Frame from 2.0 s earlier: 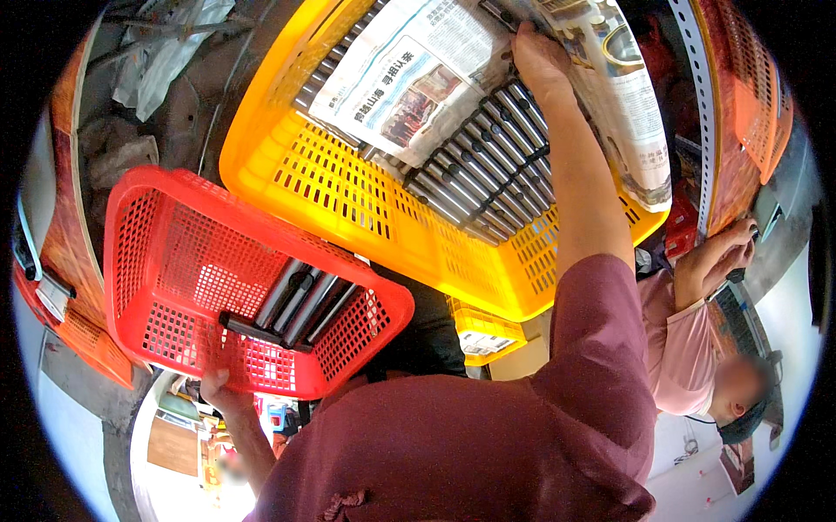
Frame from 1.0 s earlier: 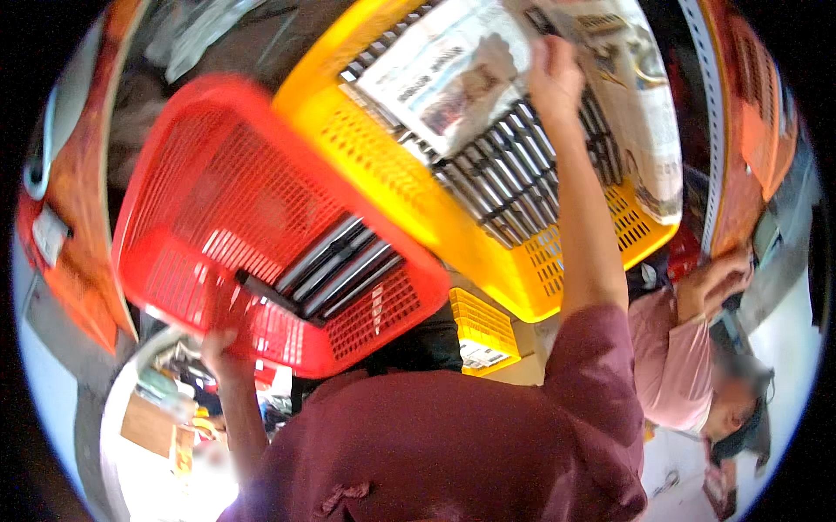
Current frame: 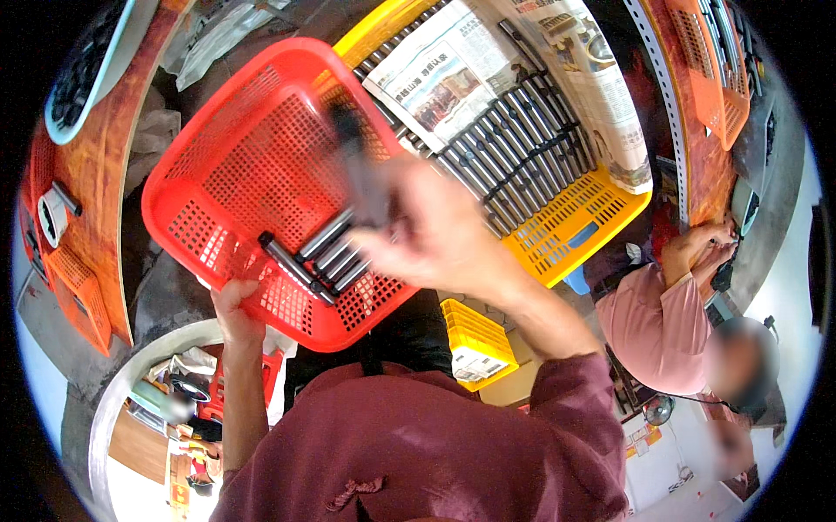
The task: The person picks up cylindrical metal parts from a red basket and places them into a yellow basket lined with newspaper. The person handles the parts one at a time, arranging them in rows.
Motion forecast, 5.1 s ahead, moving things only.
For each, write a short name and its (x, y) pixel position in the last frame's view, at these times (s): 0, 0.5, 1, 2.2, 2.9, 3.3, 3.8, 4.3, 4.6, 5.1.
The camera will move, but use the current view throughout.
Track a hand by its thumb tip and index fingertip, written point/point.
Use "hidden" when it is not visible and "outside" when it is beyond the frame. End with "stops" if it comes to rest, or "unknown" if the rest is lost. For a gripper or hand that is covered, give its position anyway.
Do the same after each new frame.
red plastic basket: (285, 196) (291, 195) (298, 187) (297, 192) (305, 172) (306, 172) (313, 167) (306, 180) stops
metal cylinder with black cap: (359, 170) (498, 47) (498, 47) (511, 48) stops
metal cylinder with black cap: (327, 235) (318, 229) (318, 222) (316, 227) (350, 206) (317, 178) (544, 82) (505, 44) (501, 43) (510, 38)
metal cylinder with black cap: (334, 251) (347, 230) (349, 221) (347, 223) (372, 207) (352, 206) (364, 194) (355, 204) stops
metal cylinder with black cap: (297, 268) (294, 260) (300, 250) (301, 253) (309, 243) (314, 234) (314, 237) (311, 243) stops
metal cylinder with black cap: (345, 264) (359, 241) (364, 233) (365, 235) (385, 223) (374, 221) (381, 210) (374, 218) stops
metal cylinder with black cap: (353, 275) (371, 252) (378, 244) (380, 246) (395, 233) (386, 230) (393, 225) (389, 231) stops
left hand: (247, 287)/(238, 234) (235, 285)/(230, 238) (237, 272)/(239, 226) (236, 269)/(238, 229) (249, 269)/(241, 220) (264, 246)/(259, 208) (256, 255)/(252, 207) (247, 260)/(250, 218) (243, 263)/(248, 224) (242, 267)/(247, 229)
right hand: (368, 215)/(386, 180) (512, 48)/(501, 47) (505, 60)/(512, 59) (525, 49)/(526, 54) (544, 49)/(551, 43) (372, 156)/(360, 145) (515, 86)/(511, 93) (505, 63)/(510, 66) (506, 69)/(513, 64) (517, 73)/(525, 67)

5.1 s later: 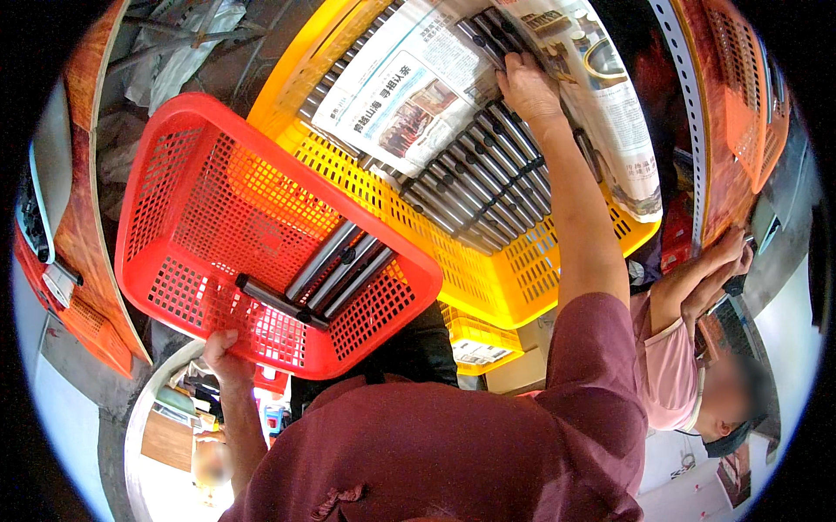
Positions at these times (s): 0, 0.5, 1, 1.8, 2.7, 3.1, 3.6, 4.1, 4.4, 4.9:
red plastic basket: (268, 239) (268, 240) (269, 240) (271, 238) (272, 240) (268, 239) (266, 235) (273, 220) stops
metal cylinder with black cap: (320, 260) (319, 260) (320, 260) (322, 260) (335, 254) (316, 272) (381, 255) (455, 62) (456, 61) (463, 58)
metal cylinder with black cap: (282, 301) (283, 302) (282, 301) (285, 301) (287, 296) (286, 299) (293, 288) (290, 284) stops
metal cylinder with black cap: (341, 271) (339, 272) (340, 272) (343, 273) (349, 270) (330, 292) (349, 267) stops
metal cylinder with black cap: (358, 282) (357, 282) (358, 282) (361, 283) (361, 284) (341, 306) (362, 281) (367, 272) stops
left hand: (225, 336)/(225, 292) (225, 336)/(223, 288) (225, 335)/(227, 288) (228, 337)/(225, 287) (242, 321)/(233, 274) (244, 315)/(233, 270) (246, 309)/(234, 262) (232, 323)/(224, 269) (230, 323)/(221, 264) (228, 321)/(226, 272)
right hand: (503, 73)/(513, 65) (498, 77)/(509, 73) (489, 75)/(507, 68) (506, 77)/(512, 69) (526, 82)/(542, 76) (345, 281)/(328, 268) (391, 263)/(398, 234) (480, 65)/(467, 61) (481, 70)/(492, 72) (480, 85)/(487, 79)

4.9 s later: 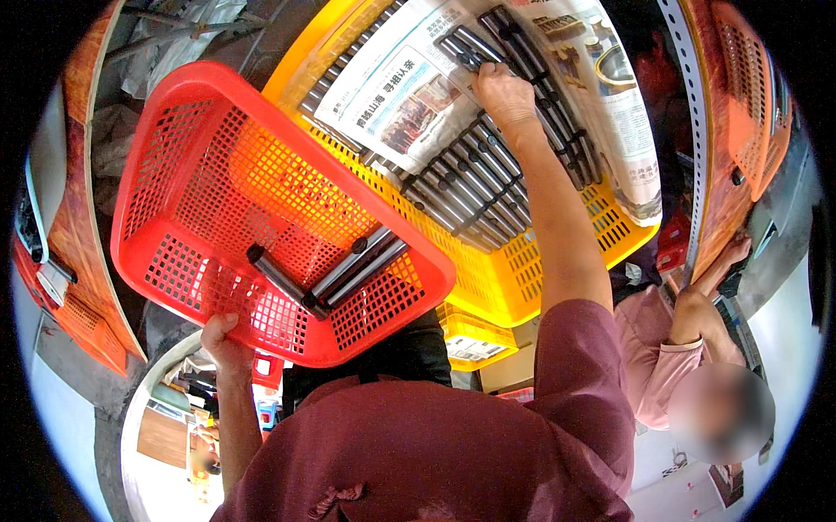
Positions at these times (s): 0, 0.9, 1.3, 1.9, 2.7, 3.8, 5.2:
red plastic basket: (272, 218) (273, 220) (273, 216) (276, 214) (278, 218) (250, 238) (253, 257)
metal cylinder with black cap: (465, 55) (469, 48) (472, 44) (478, 49) stops
metal cylinder with black cap: (287, 282) (291, 283) (291, 282) (294, 280) (294, 283) (270, 299) (270, 311)
metal cylinder with black cap: (349, 262) (355, 258) (357, 257) (361, 255) (363, 261) (331, 279) (324, 286)
metal cylinder with black cap: (364, 273) (370, 270) (372, 270) (375, 269) (374, 275) (344, 292) (340, 296)
metal cylinder with black cap: hidden hidden hidden hidden (482, 112) (475, 107) (465, 55)
left hand: (227, 323)/(224, 271) (230, 323)/(226, 272) (232, 324)/(224, 269) (233, 322)/(230, 272) (237, 323)/(231, 267) (219, 333)/(212, 283) (216, 354)/(208, 303)
right hand: (481, 83)/(489, 76) (476, 67)/(494, 63) (479, 66)/(497, 62) (487, 79)/(511, 64) (494, 76)/(514, 65) (507, 120)/(517, 104) (473, 79)/(487, 70)

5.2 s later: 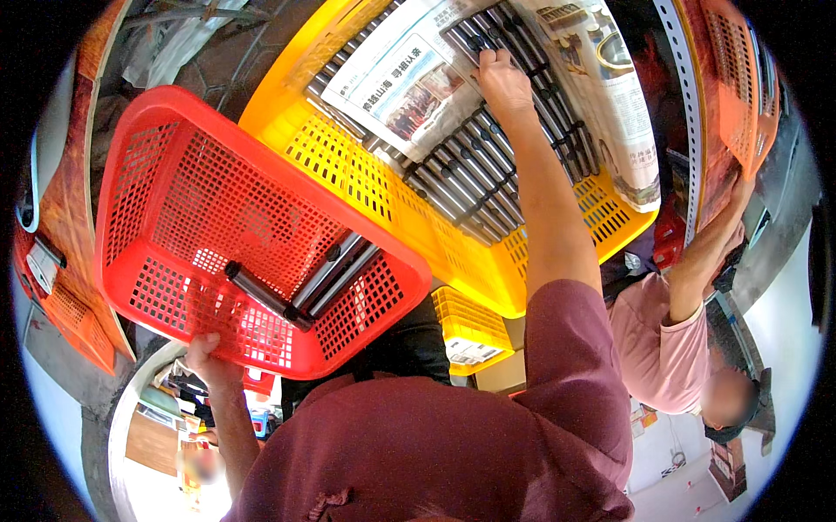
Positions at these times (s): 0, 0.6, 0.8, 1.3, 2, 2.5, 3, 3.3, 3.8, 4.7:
metal cylinder with black cap: (268, 296) (270, 299) (271, 301) (277, 305) (278, 292) (493, 186) (446, 74) (435, 91) (441, 63) (436, 75)
metal cylinder with black cap: (327, 270) (328, 273) (330, 273) (337, 277) (340, 258) (330, 272) (317, 270) (320, 270) (321, 271) (331, 270)
left hand: (209, 339)/(202, 286) (213, 345)/(206, 292) (214, 348)/(204, 293) (221, 355)/(208, 299) (240, 317)/(224, 280) (231, 323)/(220, 287) (208, 343)/(191, 287) (205, 341)/(193, 283) (204, 343)/(195, 284) (215, 341)/(202, 284)
right hand: (477, 72)/(490, 63) (480, 75)/(502, 66) (478, 75)/(501, 67) (484, 62)/(513, 57) (272, 299)/(295, 274) (514, 180)/(497, 189) (462, 90)/(451, 101) (444, 108)/(465, 93) (455, 83)/(469, 80) (451, 99)/(464, 84)

